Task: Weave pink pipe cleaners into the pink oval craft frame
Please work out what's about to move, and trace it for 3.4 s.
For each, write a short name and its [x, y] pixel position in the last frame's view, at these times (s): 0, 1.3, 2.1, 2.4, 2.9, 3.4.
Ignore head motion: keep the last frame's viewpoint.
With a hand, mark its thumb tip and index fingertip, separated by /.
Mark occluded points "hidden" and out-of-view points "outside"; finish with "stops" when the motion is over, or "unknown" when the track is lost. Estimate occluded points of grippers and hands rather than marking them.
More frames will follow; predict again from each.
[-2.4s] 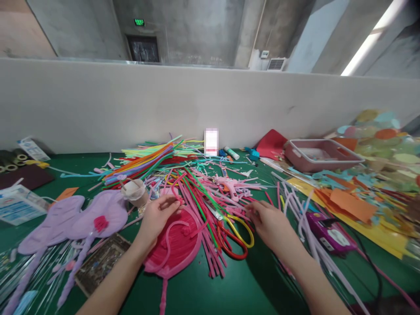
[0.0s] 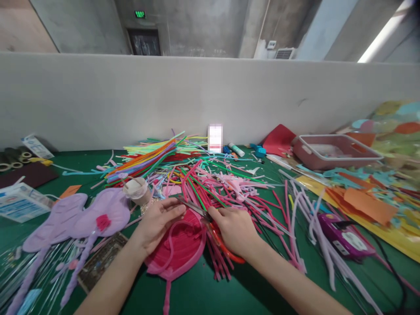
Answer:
scissors with red and yellow handles: [213, 226] [242, 250] [254, 245] stops
curved pink pipe cleaner: [172, 229] [170, 230] [181, 226] [179, 224] [179, 223] [172, 234]
left hand: [188, 208]/[184, 202] [177, 209]/[175, 203] [187, 217]/[181, 218] [187, 219]/[179, 222] [176, 226]/[177, 223] [166, 249]/[170, 237]
right hand: [210, 220]/[210, 217] [224, 233]/[222, 228] [185, 228]/[189, 224] [183, 228]/[191, 225] [196, 224]/[197, 224] [185, 227]/[185, 230]

